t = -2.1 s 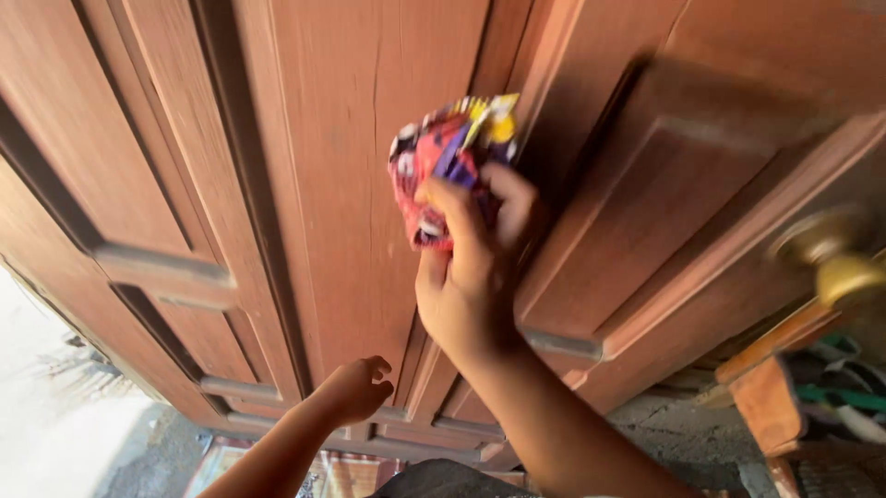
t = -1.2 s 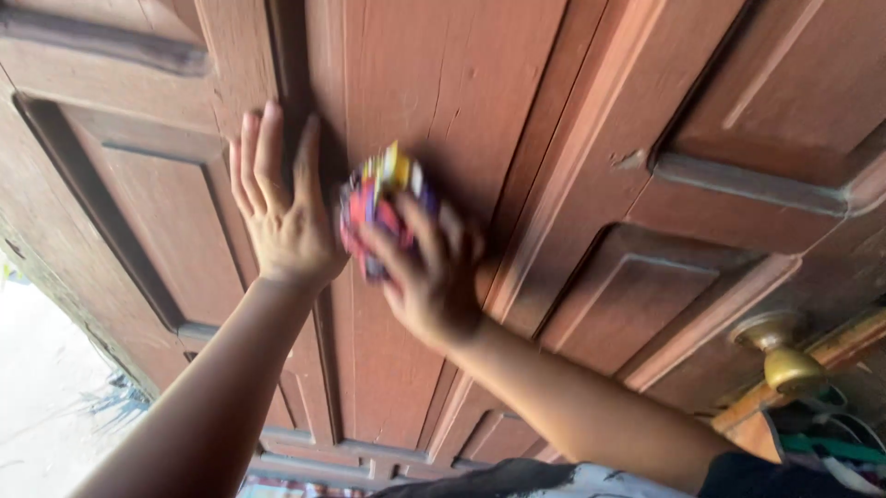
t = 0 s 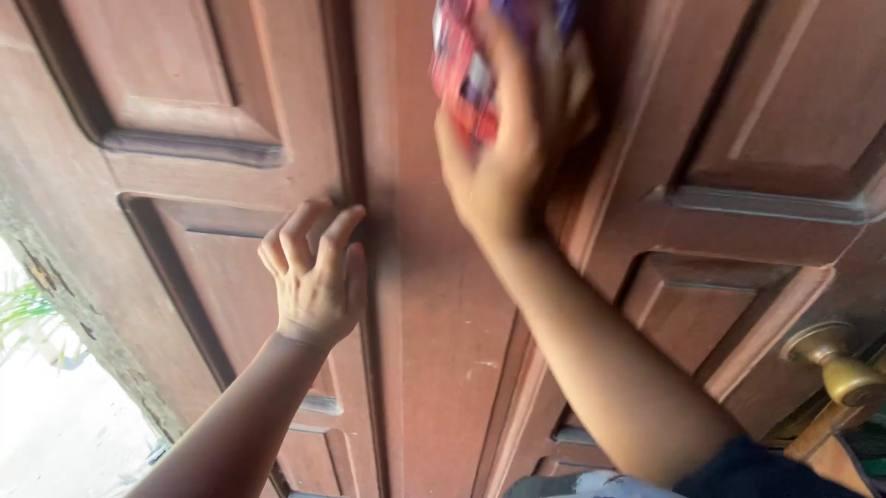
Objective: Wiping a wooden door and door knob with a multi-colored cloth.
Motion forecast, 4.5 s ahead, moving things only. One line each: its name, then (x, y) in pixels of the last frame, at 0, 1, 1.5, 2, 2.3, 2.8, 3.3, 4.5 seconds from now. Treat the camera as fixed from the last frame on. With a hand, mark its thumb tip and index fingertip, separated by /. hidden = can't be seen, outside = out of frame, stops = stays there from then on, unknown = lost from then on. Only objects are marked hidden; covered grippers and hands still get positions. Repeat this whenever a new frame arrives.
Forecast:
multi-colored cloth: (485, 58) (406, 266) (405, 220) (544, 158) (443, 298) (445, 218) (539, 140) (564, 250)
left hand: (353, 249)/(352, 210) (303, 236)/(289, 187) (300, 231)/(297, 186) (282, 210)/(284, 177) (279, 192)/(267, 157) (278, 197)/(270, 146) (272, 201)/(264, 148) (261, 208)/(253, 157)
right hand: (441, 122)/(476, 52) (412, 306)/(397, 265) (405, 284)/(397, 243) (525, 200)/(524, 165) (447, 329)/(435, 302) (451, 260)/(442, 221) (510, 186)/(544, 139) (538, 246)/(591, 218)

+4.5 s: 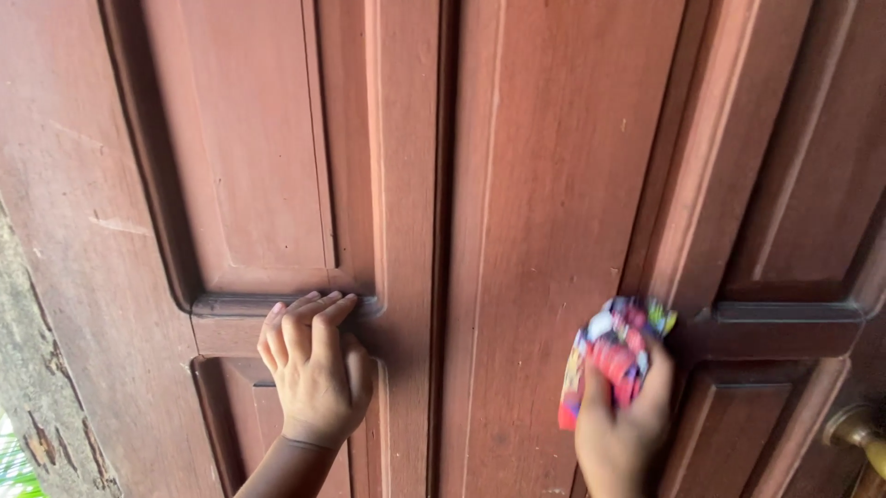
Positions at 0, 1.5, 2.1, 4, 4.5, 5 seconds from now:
multi-colored cloth: (616, 353) (464, 265) (277, 296) (251, 238) (180, 318) (108, 400)
left hand: (349, 340)/(347, 297) (351, 358)/(353, 314) (213, 359)/(205, 314) (180, 377)/(170, 319) (179, 380)/(167, 326) (128, 459)/(137, 412)
right hand: (592, 352)/(632, 323) (451, 325)/(446, 283) (263, 339)/(248, 295) (257, 278)/(253, 228) unknown

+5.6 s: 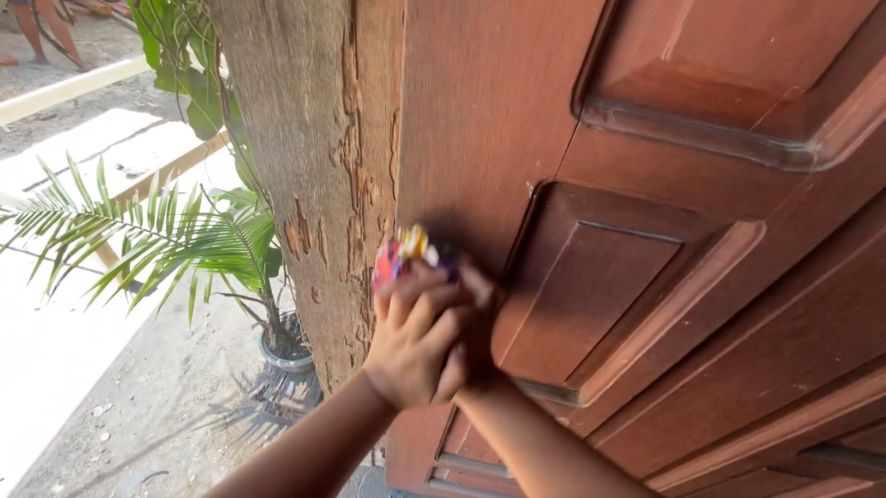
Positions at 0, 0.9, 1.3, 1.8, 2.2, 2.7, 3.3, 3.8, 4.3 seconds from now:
multi-colored cloth: (411, 260) outside (811, 162) outside (809, 87) (832, 127) (769, 177) (841, 299) (776, 175)
left hand: (470, 346)/(472, 305) outside (884, 310)/outside outside (831, 148)/(817, 160) (877, 153)/(856, 156) (831, 102)/(835, 142) outside (855, 81)/(852, 133)
right hand: (456, 263)/(425, 268) (850, 312)/outside (750, 254)/(778, 238) (799, 227)/(816, 212) (675, 180)/(689, 169) (729, 186)/(736, 169) (706, 170)/(722, 147) (826, 207)/(840, 173) (729, 173)/(749, 132)

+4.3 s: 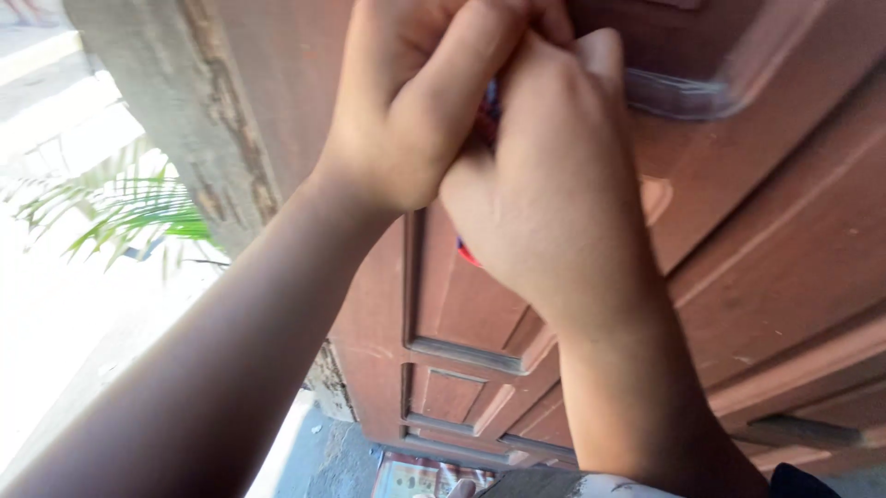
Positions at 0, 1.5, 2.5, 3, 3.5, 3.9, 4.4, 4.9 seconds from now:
multi-colored cloth: (487, 118) (501, 135) (433, 225) (469, 137) (382, 227) (378, 315) (376, 278) (464, 325)
left hand: outside/(548, 58) (484, 198)/(510, 180) (425, 174)/(466, 156) (446, 194)/(478, 170) (358, 197)/(395, 168) (364, 318)/(375, 289) (339, 298)/(340, 275) (318, 330)/(325, 312)
right hand: (452, 119)/(458, 68) (435, 212)/(450, 188) (408, 210)/(420, 185) (429, 219)/(432, 201) (362, 218)/(367, 208) (370, 319)/(369, 294) (375, 310)/(358, 299) (456, 358)/(447, 320)

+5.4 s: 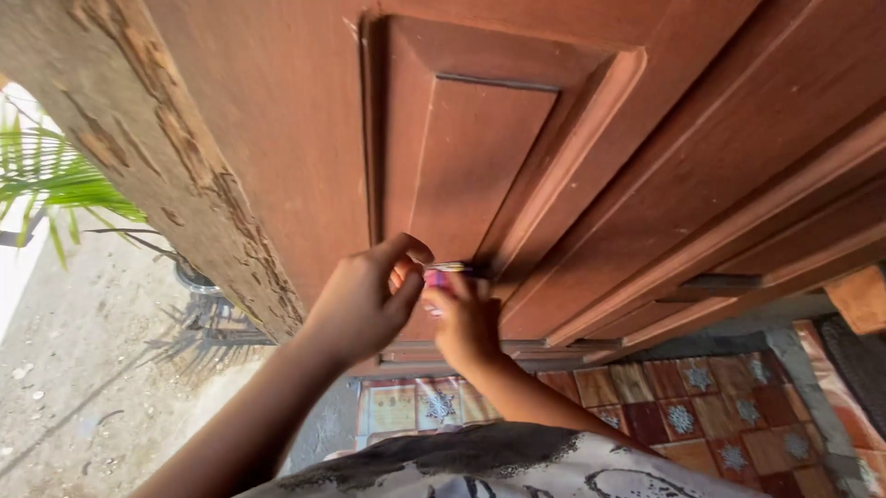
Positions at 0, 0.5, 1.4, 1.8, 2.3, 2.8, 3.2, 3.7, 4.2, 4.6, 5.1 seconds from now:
multi-colored cloth: (443, 281) (474, 283) (484, 285) (430, 310) (480, 285) (407, 285) (411, 279) (400, 290) (390, 285) (470, 286) (484, 301)
left hand: (421, 274)/(426, 261) (412, 270)/(422, 258) (403, 243)/(414, 232) (398, 233)/(408, 228) (390, 229)/(402, 221) (378, 233)/(390, 224) (371, 220)/(387, 214) (339, 211)/(357, 207) (295, 210)/(313, 205) (278, 220)/(296, 219) (232, 227)/(254, 222)
right hand: (433, 309)/(420, 290) (468, 314)/(456, 292) (478, 316)/(480, 271) (441, 332)/(428, 316) (472, 301)/(471, 282) (414, 307)/(401, 287) (412, 302)/(406, 286) (405, 306)/(392, 293) (380, 297)/(395, 258) (454, 301)/(460, 283) (474, 314)/(479, 294)

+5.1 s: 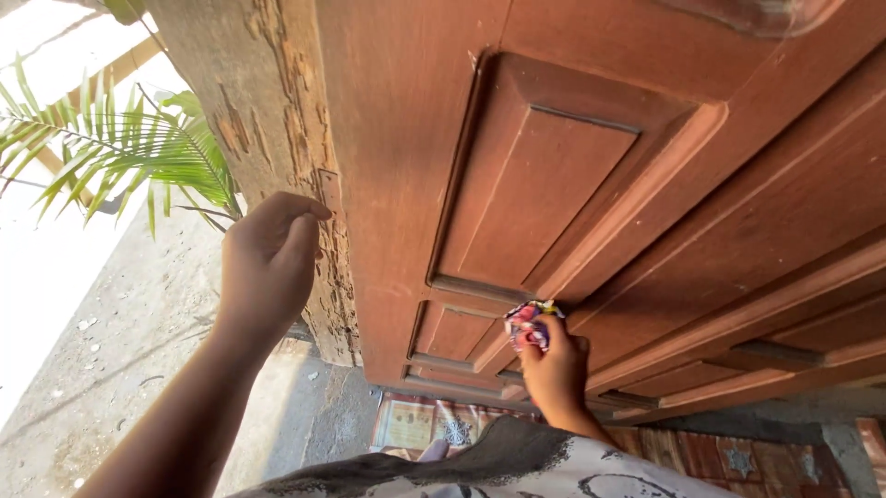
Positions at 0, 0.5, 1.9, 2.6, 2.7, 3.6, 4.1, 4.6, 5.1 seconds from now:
multi-colored cloth: (530, 324) (331, 261) (415, 259) (715, 277) (734, 286) outside outside outside outside
left hand: (310, 219)/(329, 217) (204, 227)/(229, 221) (378, 96)/(350, 18) (756, 176)/outside (779, 195)/outside outside outside outside outside
right hand: (519, 335)/(527, 316) (339, 276)/(328, 272) (408, 260)/(389, 248) (708, 278)/(775, 257) (722, 272)/(799, 252) (833, 248)/outside outside outside outside

